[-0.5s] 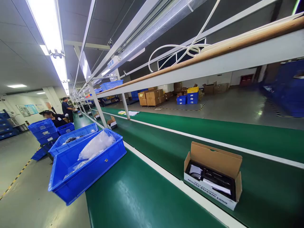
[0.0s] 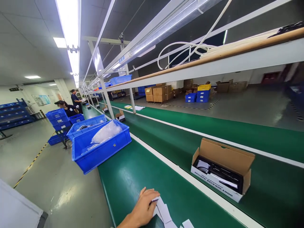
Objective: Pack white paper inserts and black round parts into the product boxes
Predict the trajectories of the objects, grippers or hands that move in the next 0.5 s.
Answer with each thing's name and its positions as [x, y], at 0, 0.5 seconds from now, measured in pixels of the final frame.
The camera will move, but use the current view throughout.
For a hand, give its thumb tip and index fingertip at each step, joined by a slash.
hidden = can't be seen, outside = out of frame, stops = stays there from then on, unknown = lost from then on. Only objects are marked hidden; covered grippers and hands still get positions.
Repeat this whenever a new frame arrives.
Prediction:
left hand: [155, 203]/[162, 197] [159, 188]/[162, 186]

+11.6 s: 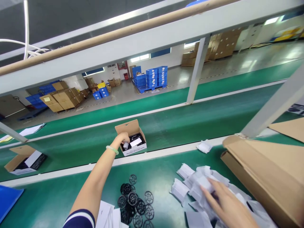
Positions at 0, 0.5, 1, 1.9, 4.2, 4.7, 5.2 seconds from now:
white wrapped packet: [126, 145] [133, 141] [140, 143] [140, 143] hidden hidden hidden
white wrapped packet: [204, 147] [206, 141] [183, 159] outside [73, 153] [67, 151] [67, 151]
black round spoked part: hidden hidden hidden hidden [128, 178] [91, 149] hidden
left hand: [129, 143]/[127, 143] [131, 140]/[131, 141] [95, 205]/[100, 191] outside/[142, 221] [87, 153]/[88, 151] [92, 155]/[94, 153] [104, 151]/[98, 152]
right hand: [209, 191]/[208, 186] [201, 145]/[196, 141] [187, 150]/[179, 156] [148, 224]/[143, 217] [125, 176]/[126, 175] [94, 146]/[91, 149] [100, 147]/[100, 149]

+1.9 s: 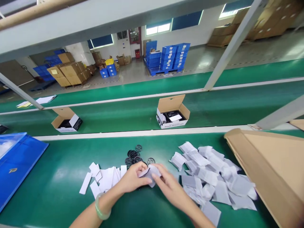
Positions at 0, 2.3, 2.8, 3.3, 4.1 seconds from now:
white wrapped packet: [152, 174] [88, 119] [85, 116] stops
black round spoked part: hidden [135, 145] [102, 120] hidden hidden
left hand: [152, 180]/[146, 173] [98, 124]/[99, 122] [103, 126]/[104, 124] [113, 124]/[107, 124] [114, 133]/[112, 125]
right hand: [153, 173]/[148, 170] [133, 143]/[133, 144] [105, 118]/[102, 119] [110, 120]/[110, 122] [126, 123]/[123, 123]

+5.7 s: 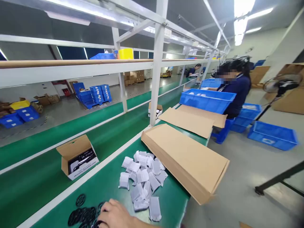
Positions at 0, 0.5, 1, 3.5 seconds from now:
right hand: outside/[100, 222] [94, 226]/[97, 220] outside outside

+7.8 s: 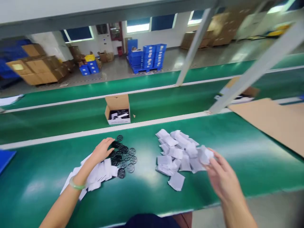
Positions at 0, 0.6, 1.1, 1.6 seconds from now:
white wrapped packet: [205, 155] [173, 164] [153, 185] [144, 178]
right hand: [205, 155]/[203, 148] [179, 155]/[166, 156] [157, 178]/[147, 171] [147, 174]/[141, 173]

